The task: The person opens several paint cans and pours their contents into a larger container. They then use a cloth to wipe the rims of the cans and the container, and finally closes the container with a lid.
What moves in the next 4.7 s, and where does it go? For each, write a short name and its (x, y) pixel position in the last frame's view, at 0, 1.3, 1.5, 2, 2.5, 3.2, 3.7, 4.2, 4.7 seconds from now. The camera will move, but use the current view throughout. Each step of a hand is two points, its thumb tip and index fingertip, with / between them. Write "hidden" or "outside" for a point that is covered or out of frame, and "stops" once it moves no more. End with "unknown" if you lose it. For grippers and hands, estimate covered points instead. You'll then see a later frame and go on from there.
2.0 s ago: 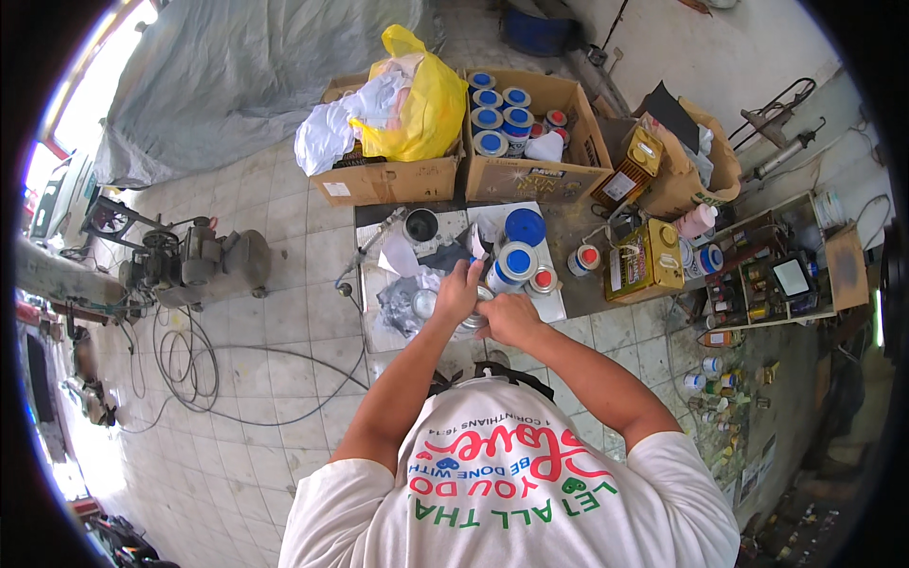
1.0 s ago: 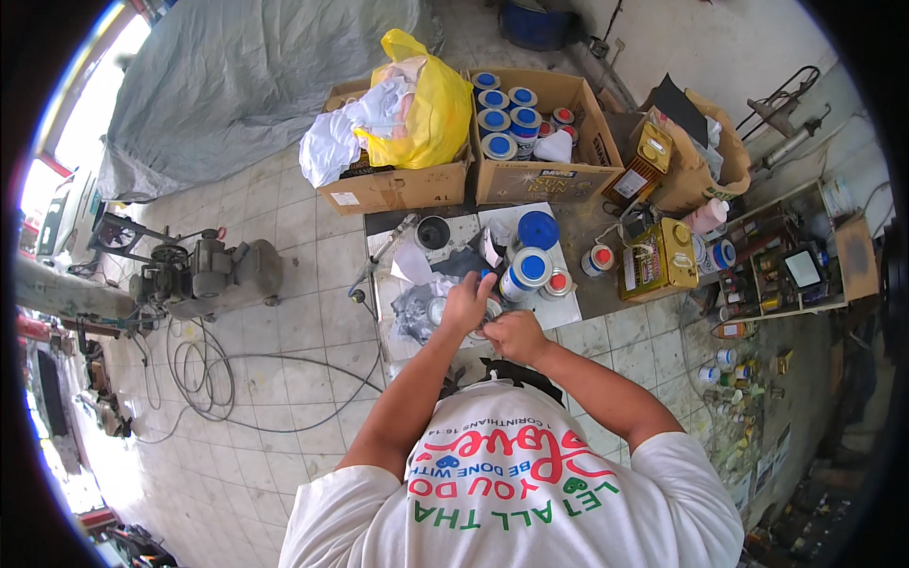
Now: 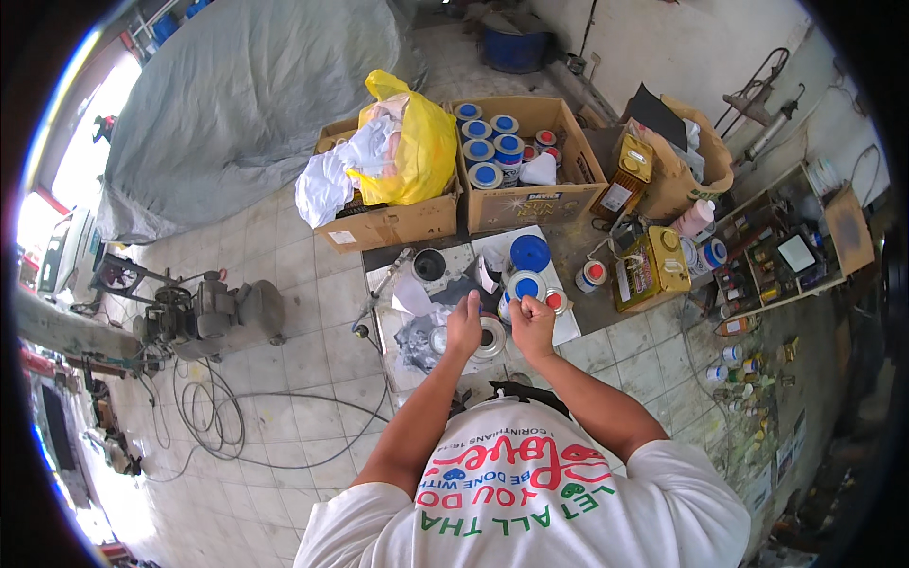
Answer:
tall blue and white can: (487, 338) (508, 351) (563, 342) (604, 293) stops
tall blue and white can: (521, 293) (521, 293) (521, 293) (521, 293) (523, 297) (524, 296) (518, 295) (522, 321) (521, 308)
blue plastic cap: (527, 288) (527, 288) (527, 288) (527, 288) (527, 285) (510, 271) (496, 261) (470, 313) hidden
left hand: (471, 290)/(476, 306) (485, 300)/(496, 315) (458, 303)/(472, 305) (460, 310)/(458, 293) (515, 301)/(528, 291) (521, 296)/(517, 276) (493, 252)/(499, 256) (478, 326)/(474, 315) (526, 332)/(518, 285)
right hand: (512, 299)/(523, 317) (493, 368)/(515, 322) (554, 356)/(585, 317) (593, 301)/(624, 278) (530, 320)/(564, 275) (509, 315)/(531, 275) (505, 318)/(534, 274) (514, 341)/(536, 304) (545, 330)/(560, 301)

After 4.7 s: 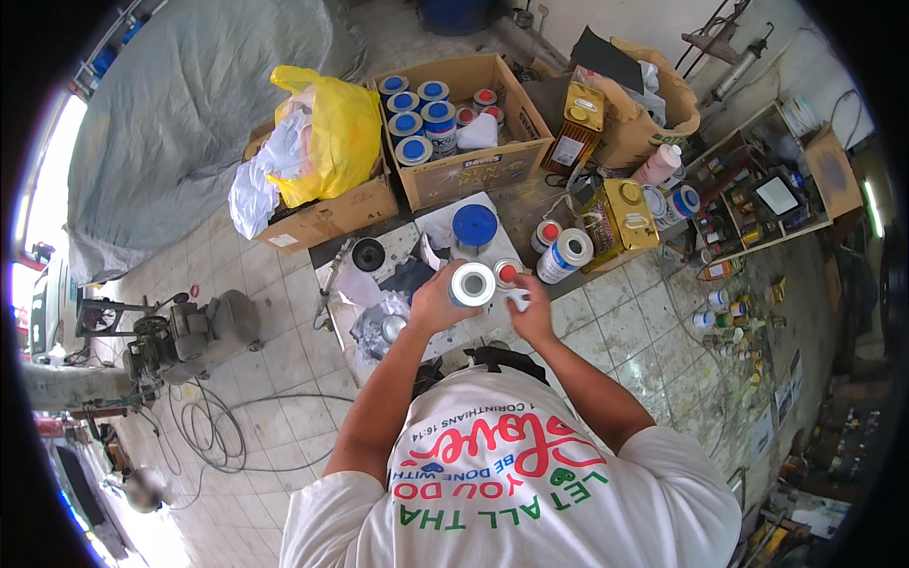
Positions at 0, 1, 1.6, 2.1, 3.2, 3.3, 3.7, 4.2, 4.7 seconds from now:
tall blue and white can: (565, 256) (552, 270) (557, 264) (560, 265) (559, 258) (558, 258) (557, 257) (556, 258) (542, 269)
tall blue and white can: (470, 287) (472, 297) (477, 304) (481, 307) (480, 306) (480, 305) (480, 305) (480, 302) (477, 296)
left hand: (479, 312)/(464, 262) (480, 326)/(467, 267) (481, 334)/(473, 275) (484, 336)/(477, 278) (485, 337)/(473, 274) (486, 338)/(473, 274) (484, 333)/(475, 275) (485, 330)/(476, 272) (487, 322)/(471, 266)
right hand: (503, 305)/(516, 272) (536, 297)/(545, 246) (539, 298)/(520, 263) (540, 296)/(516, 266) (540, 289)/(510, 268) (540, 288)/(510, 267) (538, 286)/(508, 268) (538, 286)/(510, 266) (531, 297)/(548, 242)

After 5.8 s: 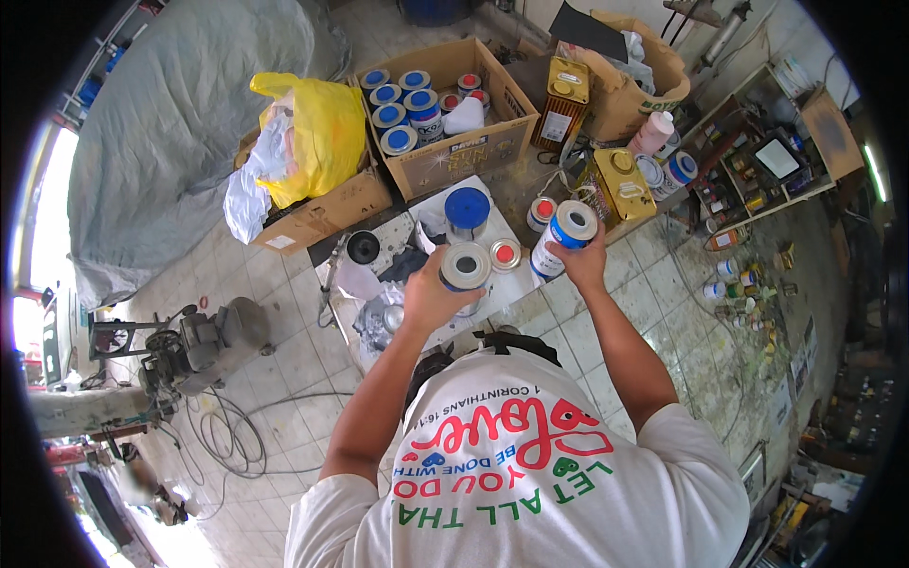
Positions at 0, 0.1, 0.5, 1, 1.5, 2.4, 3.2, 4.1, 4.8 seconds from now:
tall blue and white can: (463, 271) (467, 267) (470, 250) stops
blue plastic cap: hidden hidden hidden hidden (479, 300) (571, 215) stops
small metal can: (504, 256) (504, 256) (504, 256) (504, 256) (504, 256) (504, 256) (504, 256) (523, 323) (511, 312)
red plastic cap: (504, 253) (504, 253) (504, 253) (504, 253) (504, 253) (504, 253) (504, 253) (517, 316) hidden
left hand: (480, 292)/(450, 248) (483, 288)/(454, 244) (485, 271)/(454, 233) (480, 263)/(437, 227) (464, 255)/(486, 244) (572, 215)/(557, 196) (533, 291)/(529, 281) (510, 332)/(516, 306) (502, 301)/(486, 311)
right hand: (549, 244)/(588, 212) (549, 237)/(586, 209) (548, 238)/(577, 212) (538, 278)/(555, 259) (479, 323)/(488, 304) (569, 220)/(582, 205) (534, 300)/(552, 274) (531, 347)/(501, 304) (509, 338)/(503, 294)

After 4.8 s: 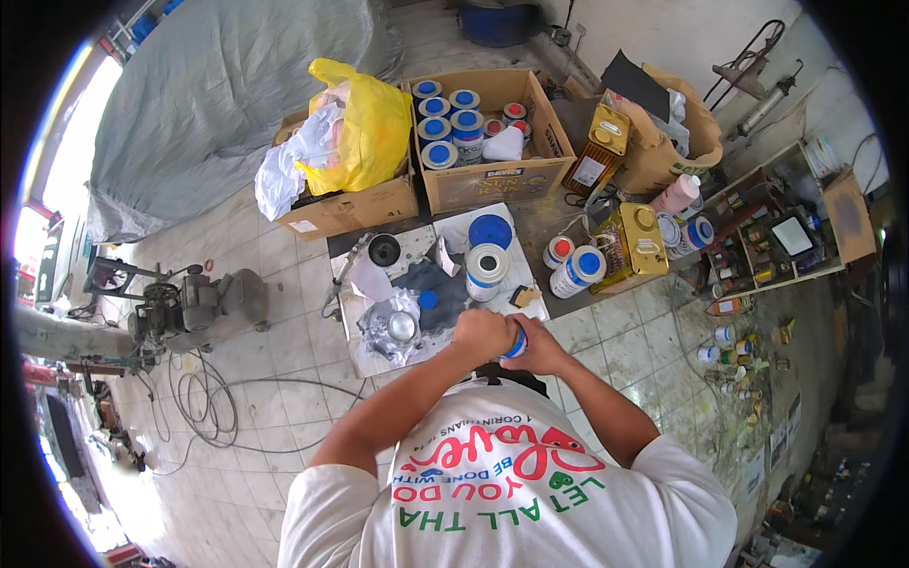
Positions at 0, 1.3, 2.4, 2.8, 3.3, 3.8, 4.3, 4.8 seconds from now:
small metal can: (513, 341) (478, 338) (468, 343) (511, 305) stops
red plastic cap: hidden (476, 337) (475, 339) hidden hidden hidden (510, 300) (510, 300)
small metal can with red cap: (558, 251) (558, 251) (558, 251) (558, 251) (546, 251) (546, 228) (536, 252) (544, 258)
left hand: (507, 329)/(489, 336) (482, 340)/(474, 330) (448, 321)/(467, 322) (487, 322)/(487, 308) (515, 307)/(514, 297) (535, 311)/(538, 289) (517, 338)/(516, 331) (489, 367)/(492, 360)
right hand: (507, 365)/(509, 322) (481, 347)/(485, 317) (471, 367)/(475, 341) (516, 322)/(515, 305) (535, 240)/(536, 223) (551, 237)/(541, 213) (537, 263)/(534, 230) (521, 274)/(519, 262)

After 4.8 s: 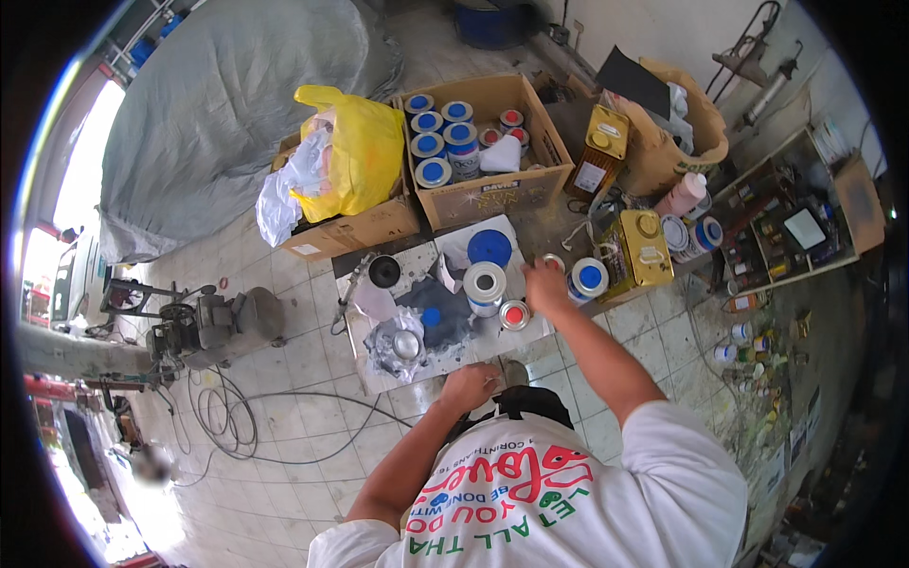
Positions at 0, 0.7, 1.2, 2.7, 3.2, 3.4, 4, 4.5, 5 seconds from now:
red plastic cap: (514, 315) (528, 293) stops
left hand: (494, 382)/(498, 375) (511, 351)/(507, 333) (512, 324)/(500, 318) (520, 316)/(512, 311) (527, 312)/(524, 312) (530, 320)/(519, 319) (516, 317)/(509, 313) (480, 334)/(480, 337) (499, 309)/(471, 258)
right hand: (528, 287)/(526, 274) (525, 306)/(521, 291) (521, 332)/(519, 314) (517, 315)/(521, 318) (523, 319)/(522, 314) (523, 317)/(527, 313) (538, 288)/(540, 290) (543, 302)/(545, 288) (502, 335)/(524, 308)

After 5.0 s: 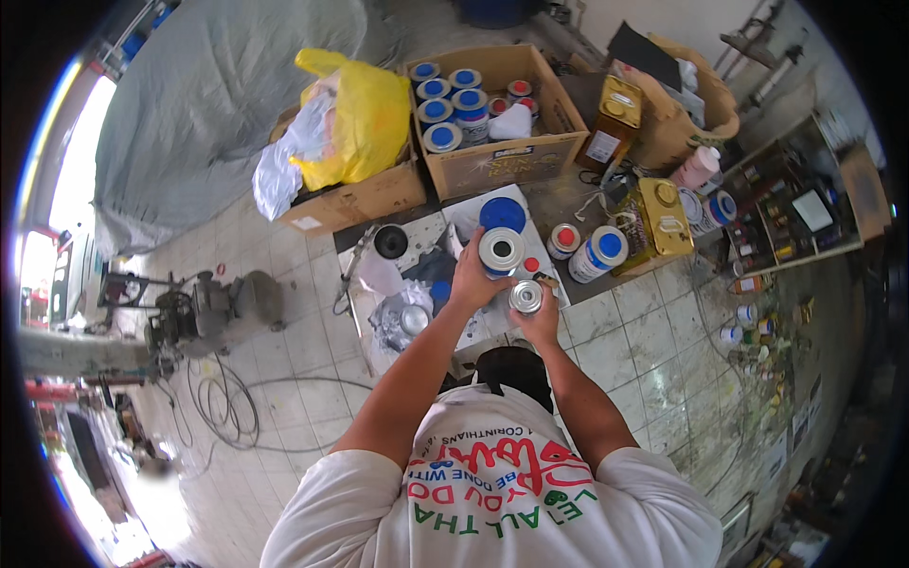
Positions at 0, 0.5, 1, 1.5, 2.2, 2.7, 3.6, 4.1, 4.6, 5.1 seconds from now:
tall blue and white can: (498, 254) (525, 266) (522, 274) (519, 275) (516, 274) (513, 276) (495, 275) (498, 279) stops
blue plastic cap: (440, 291) (440, 291) (440, 291) (440, 291) (440, 291) (440, 291) (440, 291) (440, 291) (446, 279) (501, 276)
small metal can: (525, 297) (587, 265) (589, 265) (578, 263) (576, 265) (570, 269) (572, 278) (546, 279) stops
left hand: (511, 281)/(480, 229) (535, 294)/(537, 239) (533, 302)/(538, 244) (523, 303)/(523, 243) (524, 301)/(511, 243) (525, 302)/(508, 247) (514, 298)/(483, 254) (477, 311)/(455, 278) (455, 290)/(451, 277) (512, 283)/(502, 271)
right hand: (513, 311)/(535, 282) (577, 283)/(602, 246) (582, 285)/(580, 250) (576, 280)/(563, 250) (570, 278)/(558, 246) (557, 285)/(582, 244) (547, 289)/(584, 263) (531, 294)/(559, 263) (545, 323)/(560, 318) (512, 272)/(518, 259)

